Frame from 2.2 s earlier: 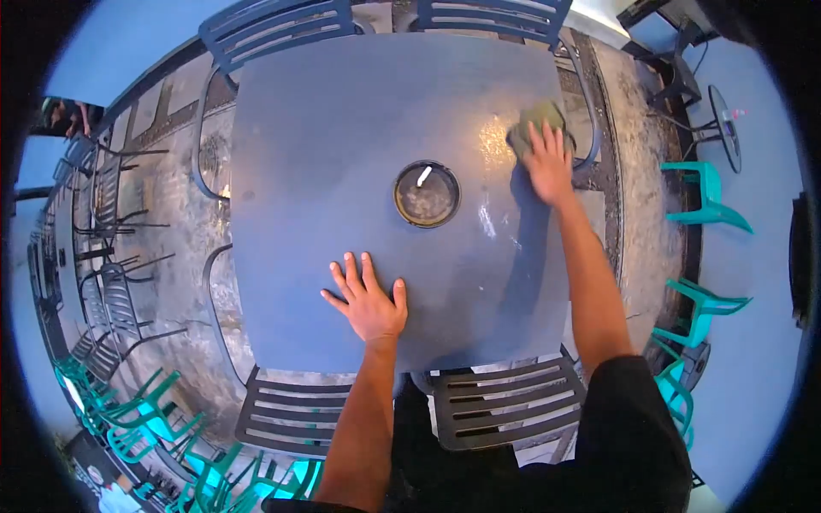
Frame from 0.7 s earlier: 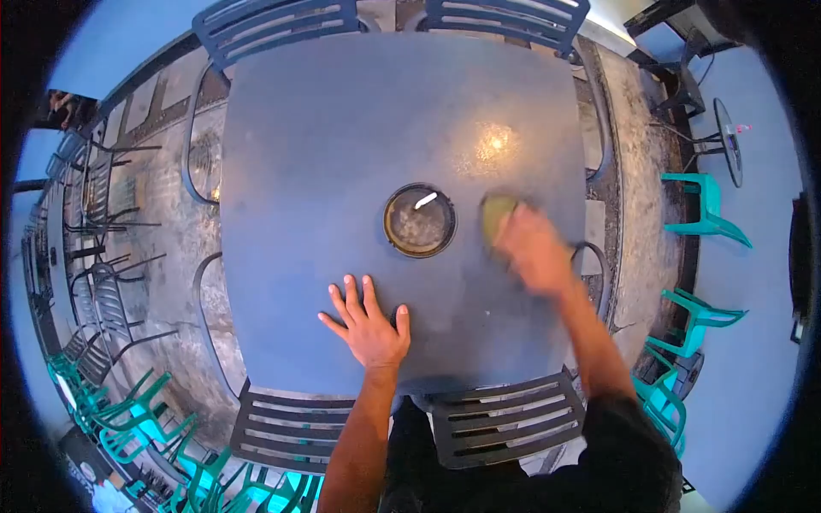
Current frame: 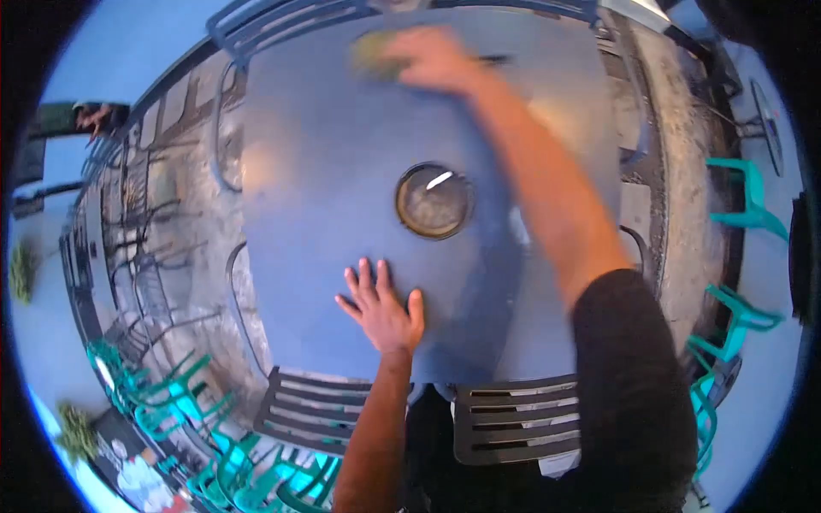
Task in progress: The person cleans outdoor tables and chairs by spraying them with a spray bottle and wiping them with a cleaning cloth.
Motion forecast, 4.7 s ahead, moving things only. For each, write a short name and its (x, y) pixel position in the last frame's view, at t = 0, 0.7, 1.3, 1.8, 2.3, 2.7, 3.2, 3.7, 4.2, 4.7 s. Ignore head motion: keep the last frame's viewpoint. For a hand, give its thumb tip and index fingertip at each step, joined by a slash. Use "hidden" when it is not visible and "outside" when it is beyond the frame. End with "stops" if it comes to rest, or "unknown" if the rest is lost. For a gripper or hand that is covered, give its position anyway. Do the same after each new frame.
olive green cleaning cloth: (385, 54) (458, 320) (350, 216) (333, 116) (338, 353) (272, 169) (276, 298) (557, 297) (386, 334) (604, 211)
left hand: (418, 287)/(379, 262) (412, 308)/(372, 277) (269, 309)/(243, 300) (273, 305)/(248, 297) (267, 310)/(244, 302) (267, 308)/(246, 298) (261, 326)/(235, 311) (271, 327)/(256, 310) (272, 321)/(260, 305) (281, 319)/(269, 302)
right hand: (403, 74)/(383, 57) (451, 359)/(448, 326) (319, 217)/(320, 183) (305, 125)/(300, 99) (340, 378)/(315, 359) (262, 177)/(245, 157) (270, 325)/(253, 311) (534, 311)/(550, 282) (364, 351)/(364, 320) (584, 223)/(598, 190)

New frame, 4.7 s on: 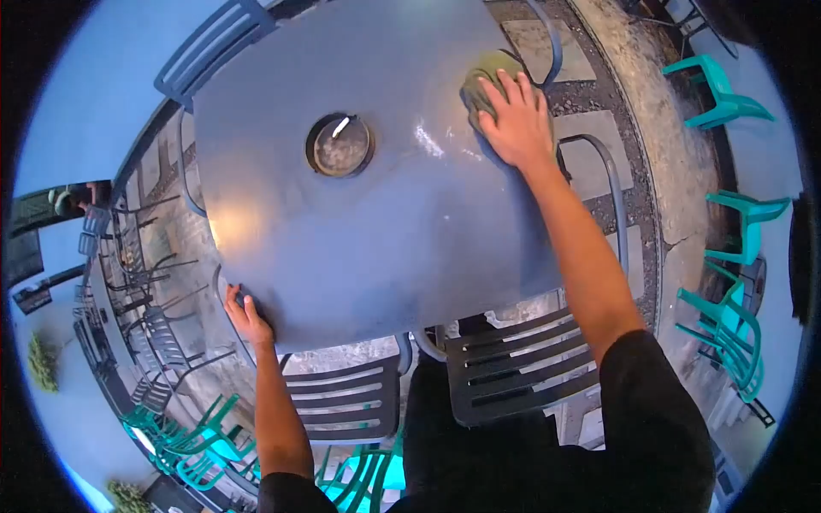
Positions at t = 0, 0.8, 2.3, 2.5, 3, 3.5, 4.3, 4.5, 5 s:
olive green cleaning cloth: (503, 96) (523, 190) (374, 278) (490, 222) (494, 165) (440, 13) (207, 168) (225, 235) (378, 295)
black ashtray with a cigarette butt: (340, 145) (300, 186) (293, 247) (337, 177) (345, 163) stops
left hand: (246, 297)/(237, 286) (334, 197)/(252, 165) (318, 270)/(247, 216) (358, 204)/(301, 146) (369, 186)/(302, 139) (266, 272)/(239, 269) (266, 274)/(243, 266) (236, 314)/(223, 296) (230, 327)/(227, 301)
right hand: (487, 115)/(487, 80) (500, 214)/(503, 172) (343, 309)/(325, 285) (467, 258)/(467, 219) (476, 195)/(477, 151) (430, 25)/(434, 1) (202, 201)/(192, 197) (223, 269)/(212, 264) (375, 332)/(359, 304)

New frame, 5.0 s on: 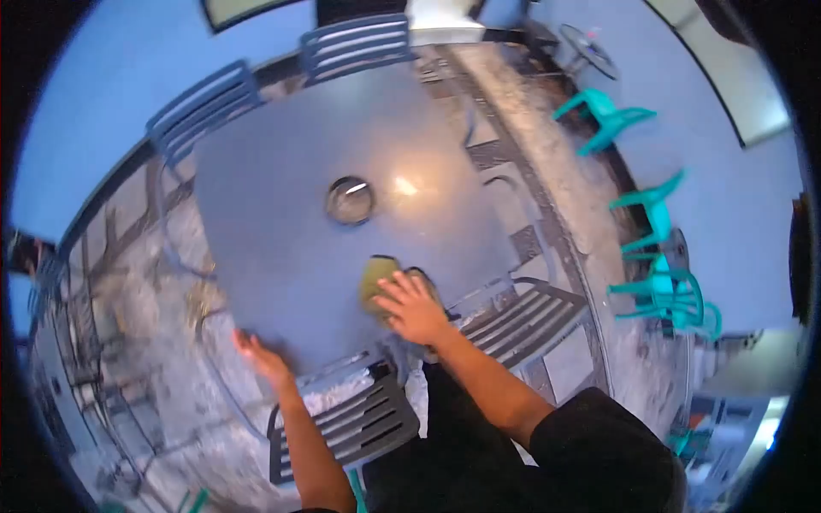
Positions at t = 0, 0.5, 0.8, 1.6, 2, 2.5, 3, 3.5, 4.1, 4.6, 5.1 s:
olive green cleaning cloth: (391, 287) (569, 298) (611, 382) (608, 396) (634, 375) (672, 297) (690, 235) (722, 265) (669, 299) (672, 272) (674, 298)
left hand: (244, 351)/(235, 331) (332, 436)/(328, 418) (522, 444)/(512, 437) (602, 368)/(588, 375) (660, 265)/(648, 252) (691, 270)/(686, 263) (667, 211)/(658, 205) (685, 194)/(682, 191) (664, 227)/(665, 226) (665, 232)/(665, 224) (663, 234)/(666, 225)
right hand: (392, 320)/(377, 297) (580, 288)/(587, 279) (623, 382)/(624, 378) (612, 394)/(615, 395) (638, 379)/(635, 385) (652, 336)/(649, 342) (694, 245)/(692, 248) (721, 263)/(720, 266) (669, 296)/(668, 304) (671, 263)/(672, 267) (674, 295)/(675, 302)

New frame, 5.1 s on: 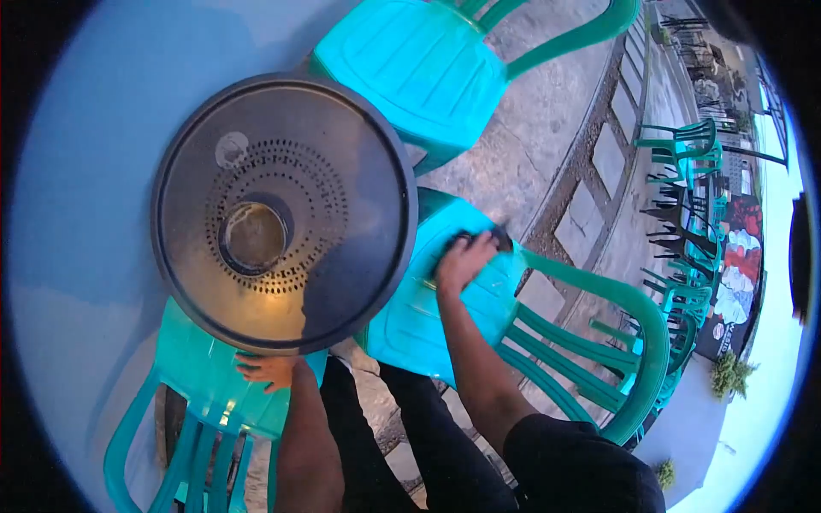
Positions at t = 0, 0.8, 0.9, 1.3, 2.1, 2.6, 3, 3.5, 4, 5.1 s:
olive green cleaning cloth: (477, 246) (380, 31) (361, 43) (220, 116) (343, 263) (189, 268) (404, 285) (194, 389) (221, 348) (514, 431)
left hand: (262, 338)/(234, 356) (271, 332)/(234, 356) (273, 332)/(235, 356) (274, 332)/(236, 357) (255, 335)/(235, 357) (259, 334)/(235, 355) (259, 336)/(237, 357) (301, 391)/(269, 388) (310, 410)/(274, 394) outside/(372, 509)
right hand: (465, 240)/(488, 232) (379, 52)/(377, 39) (366, 46)/(362, 38) (215, 159)/(204, 139) (341, 305)/(331, 285) (197, 326)/(191, 305) (420, 295)/(408, 285) (213, 407)/(202, 409) (242, 384)/(222, 372) (490, 431)/(491, 427)

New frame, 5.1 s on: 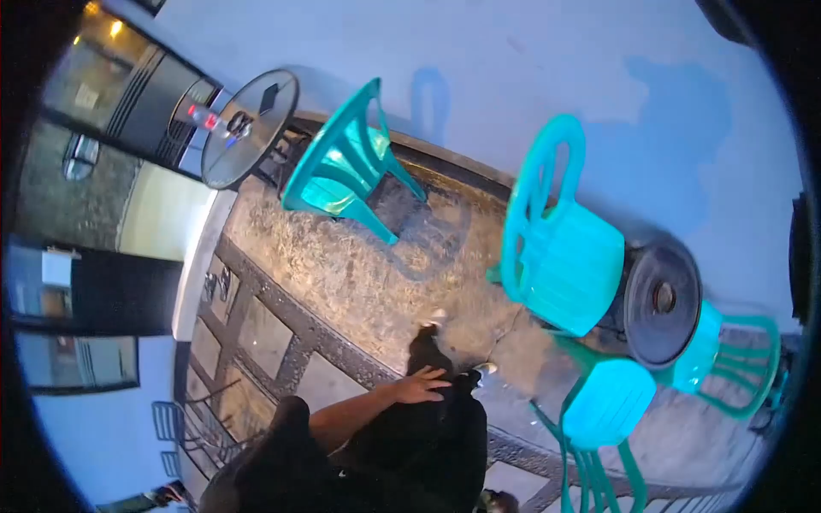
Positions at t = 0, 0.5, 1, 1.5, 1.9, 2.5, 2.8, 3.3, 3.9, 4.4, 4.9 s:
olive green cleaning cloth: (498, 501) (437, 359) (378, 316) (317, 267) (272, 227) (329, 169) (350, 151) (324, 182) (260, 126) (197, 160) (190, 154)
teal plastic chair: (344, 164) (344, 164) (346, 165) (352, 163) (368, 171) stops
left hand: (438, 400)/(449, 391) (292, 363)/(302, 352) (235, 341)/(246, 340) (229, 240)/(235, 237) (237, 151)/(244, 139) (244, 156)/(255, 139) (244, 161)/(257, 144) (242, 155)/(255, 138) (221, 157)/(228, 144) (190, 173)/(194, 156) (186, 157)/(189, 152)
right hand: (495, 482)/(494, 481) (440, 364)/(452, 358) (289, 166)/(313, 155) (300, 163)/(317, 151) (279, 219)/(283, 222) (327, 168)/(342, 159) (350, 137)/(364, 132) (322, 186)/(326, 183) (250, 145)/(257, 131) (194, 168)/(203, 159) (244, 127)/(245, 118)

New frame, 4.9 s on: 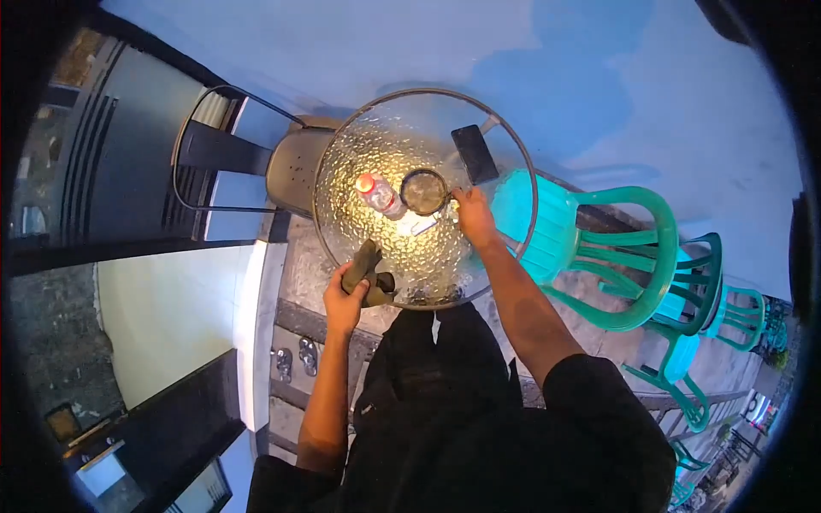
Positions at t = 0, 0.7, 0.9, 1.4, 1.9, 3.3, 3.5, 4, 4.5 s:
olive green cleaning cloth: (367, 273) (403, 286) (402, 298) (449, 271) (399, 258) (359, 142) (339, 187) (376, 209) (404, 242)
clear plastic bottle with red cap and label: (380, 196) (380, 196) (380, 196) (380, 196) (341, 193) (269, 339) (257, 316) (265, 250) (315, 189)
bunch of keys with colorful keychain: (459, 199) (491, 207) stops
purple lighter: (422, 226) (448, 226) (466, 215) (475, 212) stops
left hand: (363, 282)/(352, 265) (407, 312)/(398, 290) (405, 319)/(396, 299) (429, 277)/(410, 249) (336, 203)/(323, 172) (271, 348)/(252, 327) (259, 330)/(240, 304) (271, 268)/(252, 227) (325, 200)/(310, 166)
right hand: (463, 209)/(456, 191) (449, 245)/(443, 237) (470, 234)/(467, 228) (461, 286)/(456, 252) (401, 281)/(391, 256) (350, 152)/(346, 140) (332, 204)/(330, 197) (360, 233)/(357, 210) (384, 252)/(393, 236)

